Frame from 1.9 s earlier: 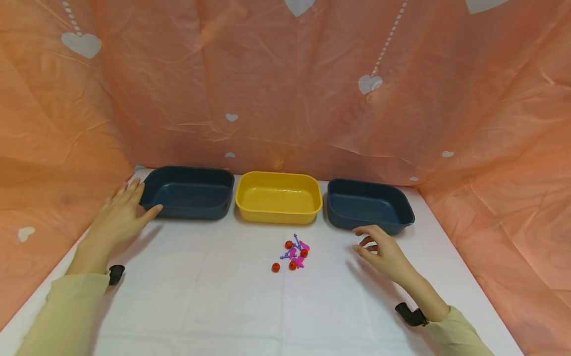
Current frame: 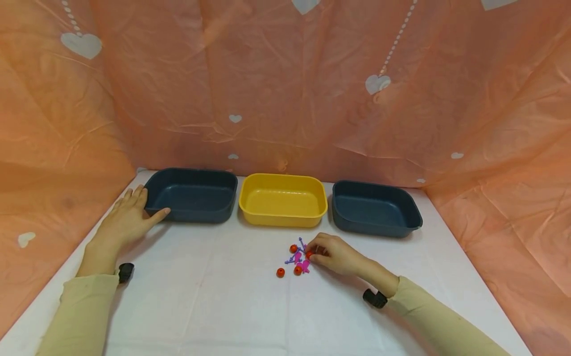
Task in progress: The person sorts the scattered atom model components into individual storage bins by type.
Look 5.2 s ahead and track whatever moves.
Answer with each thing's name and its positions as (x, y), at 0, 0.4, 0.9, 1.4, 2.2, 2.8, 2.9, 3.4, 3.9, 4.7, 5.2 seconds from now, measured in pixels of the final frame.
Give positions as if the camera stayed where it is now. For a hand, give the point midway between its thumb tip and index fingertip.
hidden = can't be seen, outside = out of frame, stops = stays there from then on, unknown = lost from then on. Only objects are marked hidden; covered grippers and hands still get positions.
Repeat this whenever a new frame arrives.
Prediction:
red atom ball: (309, 255) (304, 247) (276, 224) (247, 211) (219, 196) (213, 202) (213, 202) hidden hidden hidden hidden
right hand: (305, 256) (299, 249) (271, 226) (242, 213) (214, 197) (208, 202) (208, 202) (208, 199) (215, 195) (271, 209) (291, 234)

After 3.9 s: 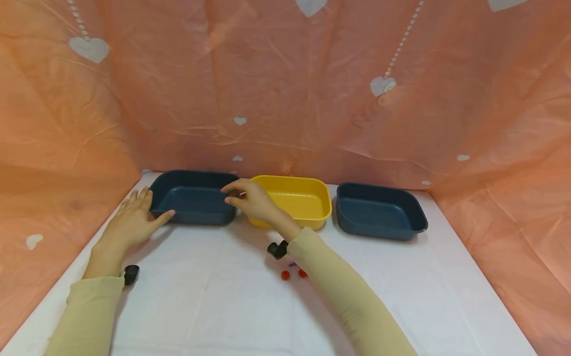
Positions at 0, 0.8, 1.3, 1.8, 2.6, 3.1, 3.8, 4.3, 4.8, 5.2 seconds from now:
red atom ball: (298, 251) (298, 251) (298, 251) (298, 251) (297, 251) (291, 241) (269, 217) (245, 204) (230, 197) (225, 200)
right hand: (219, 197) (275, 211) (296, 237) (293, 250) (291, 254) (286, 244) (264, 219) (240, 206) (224, 199) (220, 199)

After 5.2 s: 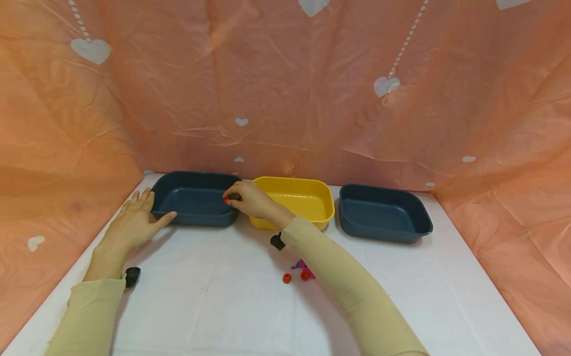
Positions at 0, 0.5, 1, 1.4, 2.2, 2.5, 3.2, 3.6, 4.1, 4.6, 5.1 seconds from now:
red atom ball: (286, 278) (286, 278) (286, 278) (286, 278) (286, 278) (286, 278) (286, 278) (286, 278) (286, 280) (283, 273) (268, 250)
right hand: (221, 201) (220, 204) (220, 202) (224, 201) (261, 219) (271, 238) (281, 270) (280, 276) (282, 281) (280, 275) (265, 251)

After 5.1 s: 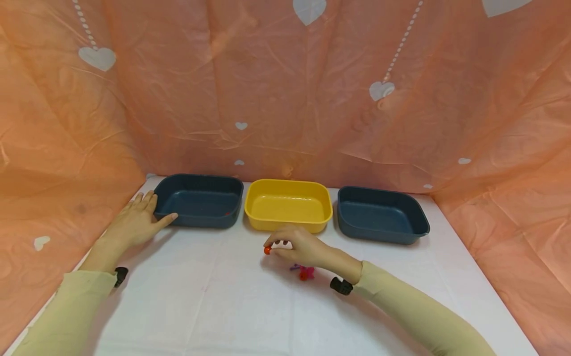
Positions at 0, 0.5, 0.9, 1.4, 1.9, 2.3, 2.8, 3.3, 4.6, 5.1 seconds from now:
red atom ball: (267, 250) (246, 229) (234, 217) (231, 204) (229, 200) (226, 203) (222, 207) stops
right hand: (264, 251) (243, 230) (232, 218) (227, 205) (224, 200) (225, 201) (228, 203) (241, 211) (299, 270) (300, 277)

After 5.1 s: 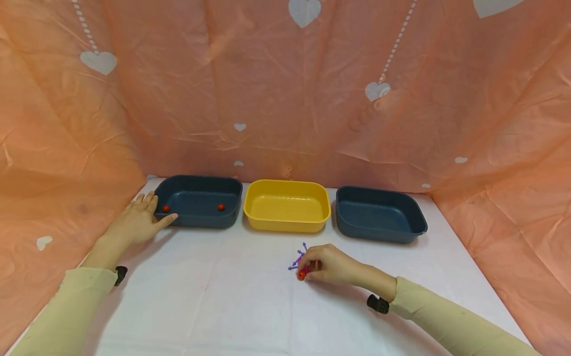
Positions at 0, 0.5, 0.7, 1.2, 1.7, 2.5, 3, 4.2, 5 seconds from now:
red atom ball: (301, 276) (300, 276) (300, 275) (300, 276) (299, 276) (281, 252) (259, 232) (226, 207) hidden
right hand: (298, 276) (297, 278) (297, 278) (296, 277) (294, 279) (278, 255) (255, 234) (221, 209) (217, 209)

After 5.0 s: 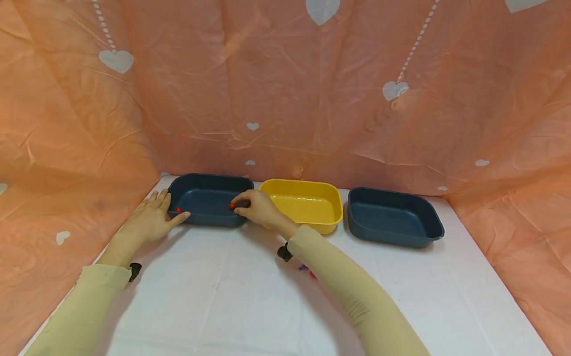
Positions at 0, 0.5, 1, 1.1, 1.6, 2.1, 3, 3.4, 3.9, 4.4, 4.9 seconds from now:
pink plastic orbital piece: hidden hidden hidden hidden (326, 258) (326, 258) (325, 254) (325, 255) (325, 253) (326, 250) (324, 240)
left hand: (175, 204) (175, 202) (206, 197) (214, 196) (250, 200) (268, 205) unknown
right hand: (229, 208) (240, 205) (267, 203) (274, 204) (303, 227) (318, 249) (319, 256) (319, 257) (320, 256) (321, 250) (318, 239)

